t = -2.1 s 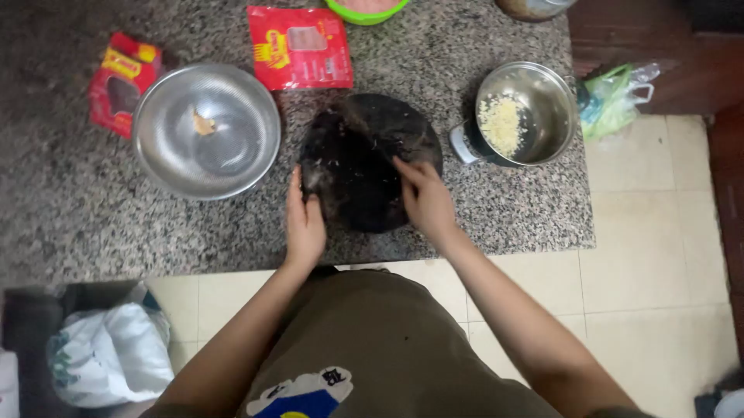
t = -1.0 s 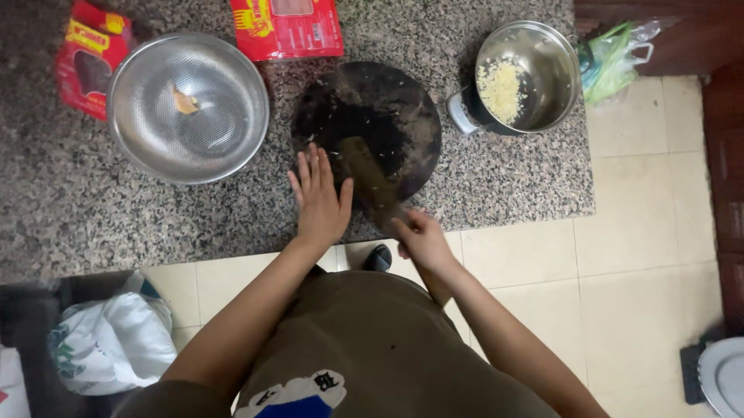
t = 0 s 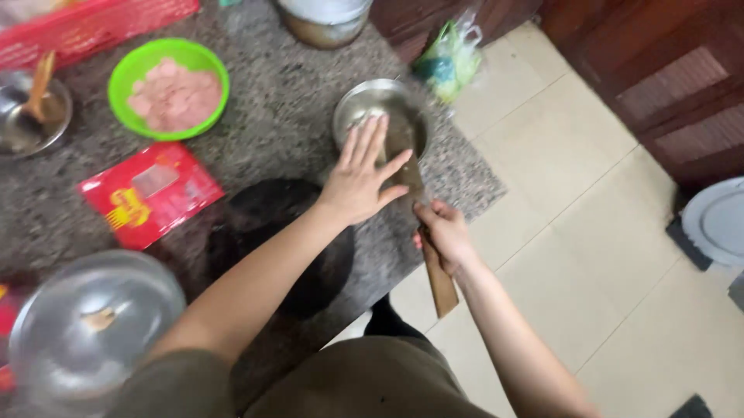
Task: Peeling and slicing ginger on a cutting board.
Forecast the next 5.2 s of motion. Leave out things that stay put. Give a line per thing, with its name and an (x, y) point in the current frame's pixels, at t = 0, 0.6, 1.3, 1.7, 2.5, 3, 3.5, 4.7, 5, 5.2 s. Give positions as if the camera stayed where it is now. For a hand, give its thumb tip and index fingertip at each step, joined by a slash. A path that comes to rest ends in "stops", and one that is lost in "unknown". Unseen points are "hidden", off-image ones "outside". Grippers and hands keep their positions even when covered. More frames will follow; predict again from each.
large knife with wooden handle: (410, 186) (458, 152) (454, 121) (439, 131) (441, 116) (431, 146) (433, 129) (436, 143) (450, 134) (453, 137)
left hand: (407, 191)/(411, 148) (407, 128)/(390, 94) (394, 141)/(365, 102) (395, 138)/(394, 109) (390, 139)/(386, 115) (391, 148)/(384, 106) (393, 158)/(371, 122) (381, 163)/(353, 106) (409, 150)/(398, 108) (454, 148)/(436, 118)
right hand: (417, 205)/(417, 214) (473, 164)/(463, 168) (475, 143)/(465, 133) (472, 145)/(462, 132) (466, 134)/(458, 121) (463, 159)/(453, 149) (461, 144)/(454, 133) (465, 156)/(455, 144) (476, 151)/(461, 130) (475, 155)/(460, 134)

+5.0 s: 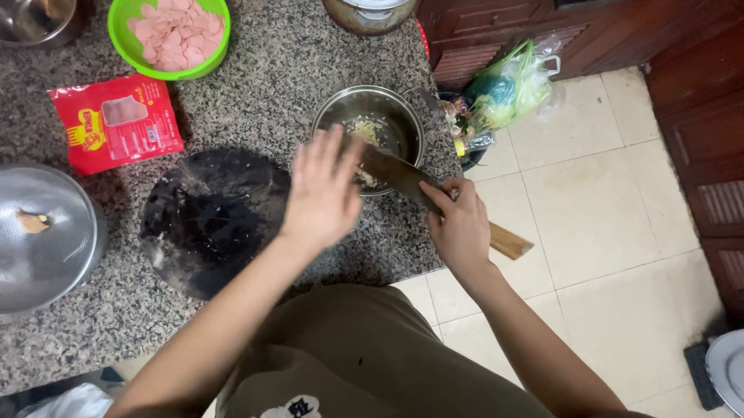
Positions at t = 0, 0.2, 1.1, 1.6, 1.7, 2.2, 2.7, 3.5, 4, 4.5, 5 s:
large knife with wooden handle: (413, 182) (416, 186) (414, 198) (411, 188) (404, 188) (443, 167) (399, 175) (213, 249) (211, 242) (201, 266) (209, 256)
piece of ginger: (31, 221) (31, 221) (31, 221) (31, 221) (31, 221) (31, 221) (31, 221) (37, 239) (186, 245) hidden hidden
left hand: (352, 185)/(353, 135) (409, 200)/(404, 159) (353, 191)/(403, 155) (378, 172)/(383, 128) (370, 166)/(388, 142) (342, 176)/(347, 143) (149, 203)/(150, 190) (33, 242)/(26, 231) (168, 262)/(184, 244) (207, 206)/(188, 167) (229, 213)/(205, 166)
right hand: (435, 213)/(425, 183) (433, 216)/(423, 186) (423, 213)/(415, 210) (430, 220)/(429, 206) (424, 219)/(425, 205) (439, 195)/(439, 177) (423, 216)/(415, 192) (218, 309)/(235, 274) (213, 296)/(230, 271) (207, 298)/(211, 274) (217, 287)/(221, 265)

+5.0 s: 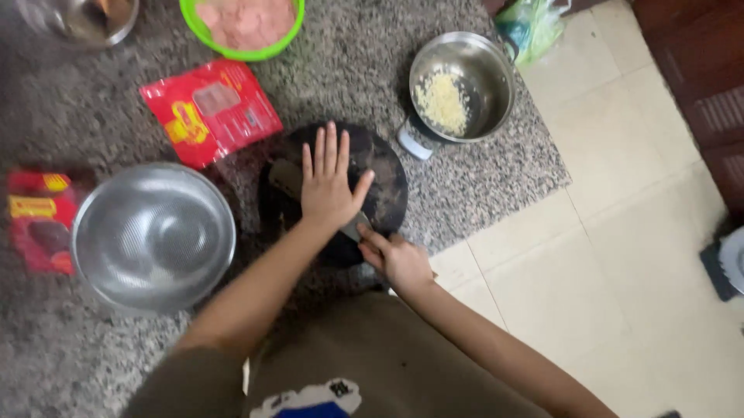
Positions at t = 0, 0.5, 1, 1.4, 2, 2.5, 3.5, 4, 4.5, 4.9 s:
large knife with wooden handle: (348, 223) (345, 224) (343, 224) (346, 230) (343, 213) (341, 229) (387, 200) (339, 214) (340, 212) (330, 204)
piece of ginger: hidden hidden hidden hidden (319, 215) (321, 217) (326, 219) (333, 208) (335, 206) (331, 201)
left hand: (370, 174)/(342, 131) (378, 164)/(346, 119) (376, 162)/(341, 116) (367, 170)/(335, 128) (246, 187)/(215, 170) (334, 101)/(290, 56) (323, 222)/(326, 217) (326, 216)/(325, 215) stops
right hand: (363, 250)/(362, 229) (359, 254)/(359, 234) (356, 256)/(354, 236) (362, 266)/(360, 246) (371, 258)/(370, 234) (363, 265)/(360, 240) (396, 248)/(399, 240) (360, 242)/(359, 221) (379, 242)/(373, 232) (365, 233)/(358, 219)

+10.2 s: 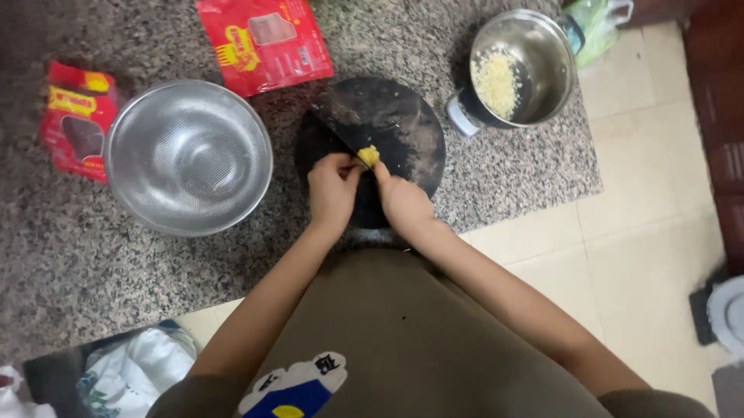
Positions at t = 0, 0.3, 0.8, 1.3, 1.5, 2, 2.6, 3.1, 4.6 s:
left hand: (358, 163)/(353, 157) (354, 172)/(353, 167) (355, 168)/(352, 166) (349, 174)/(353, 171) (349, 174)/(351, 172) (350, 173)/(351, 171) (351, 168)/(352, 167) (353, 172)/(353, 170) (355, 174)/(354, 174)
right hand: (389, 187)/(384, 171) (385, 185)/(385, 171) (377, 185)/(382, 176) (373, 187)/(381, 179) (373, 187)/(381, 179) (373, 187)/(379, 176) (378, 184)/(382, 173) (382, 180)/(383, 168) (381, 193)/(378, 179)

